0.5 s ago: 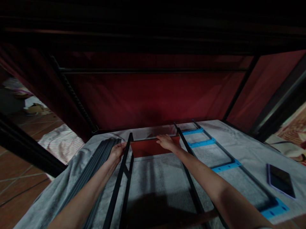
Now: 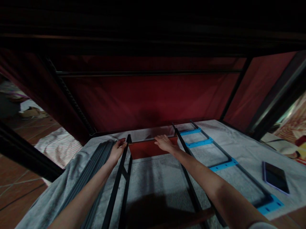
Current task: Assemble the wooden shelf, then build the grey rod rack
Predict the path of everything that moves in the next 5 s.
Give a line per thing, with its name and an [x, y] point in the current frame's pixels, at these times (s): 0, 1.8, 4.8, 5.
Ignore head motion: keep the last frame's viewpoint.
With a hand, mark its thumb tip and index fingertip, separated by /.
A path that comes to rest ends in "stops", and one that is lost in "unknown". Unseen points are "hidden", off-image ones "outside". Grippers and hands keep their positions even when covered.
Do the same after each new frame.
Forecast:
wooden two-tier shelf with black metal frame: [155, 179] [160, 167] [151, 168] [151, 166]
left hand: [127, 143]/[127, 140] [176, 141]/[179, 133] [171, 141]/[175, 133] [172, 141]/[176, 134]

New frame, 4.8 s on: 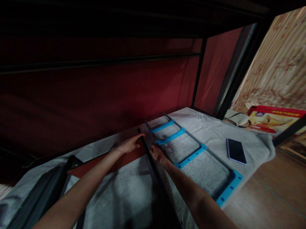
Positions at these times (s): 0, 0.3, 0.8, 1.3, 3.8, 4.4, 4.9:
wooden two-tier shelf with black metal frame: [117, 188] [117, 187] [115, 187] [116, 187] [117, 201] [116, 206] [116, 206]
left hand: [139, 146]/[144, 135] [139, 146]/[145, 136] [139, 146]/[144, 136] [139, 146]/[144, 135] [124, 150]/[127, 136] outside [55, 186]/[56, 187]

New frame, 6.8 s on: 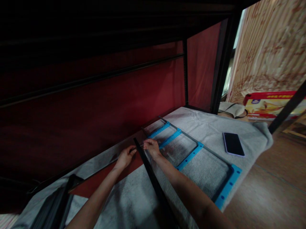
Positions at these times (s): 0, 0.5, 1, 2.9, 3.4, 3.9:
wooden two-tier shelf with black metal frame: [115, 198] [114, 197] [116, 199] [120, 204] [122, 205] [124, 204]

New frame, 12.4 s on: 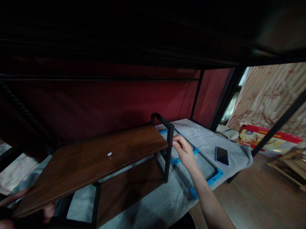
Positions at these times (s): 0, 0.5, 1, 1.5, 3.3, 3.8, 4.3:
right hand: [173, 143]/[171, 143] [175, 140]/[174, 147] [175, 145]/[174, 142] [174, 144]/[173, 142] [178, 167]/[178, 172] [180, 200]/[178, 202] [184, 220]/[182, 226]

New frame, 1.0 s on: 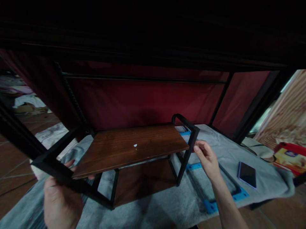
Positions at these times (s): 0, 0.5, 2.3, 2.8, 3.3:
left hand: [62, 178]/[72, 165] [58, 183]/[70, 168] [62, 189]/[69, 176] [74, 206]/[72, 205] [84, 219]/[88, 214]
right hand: [195, 149]/[193, 145] [194, 147]/[192, 145] [193, 172]/[192, 177] [192, 207]/[188, 208] [194, 228]/outside

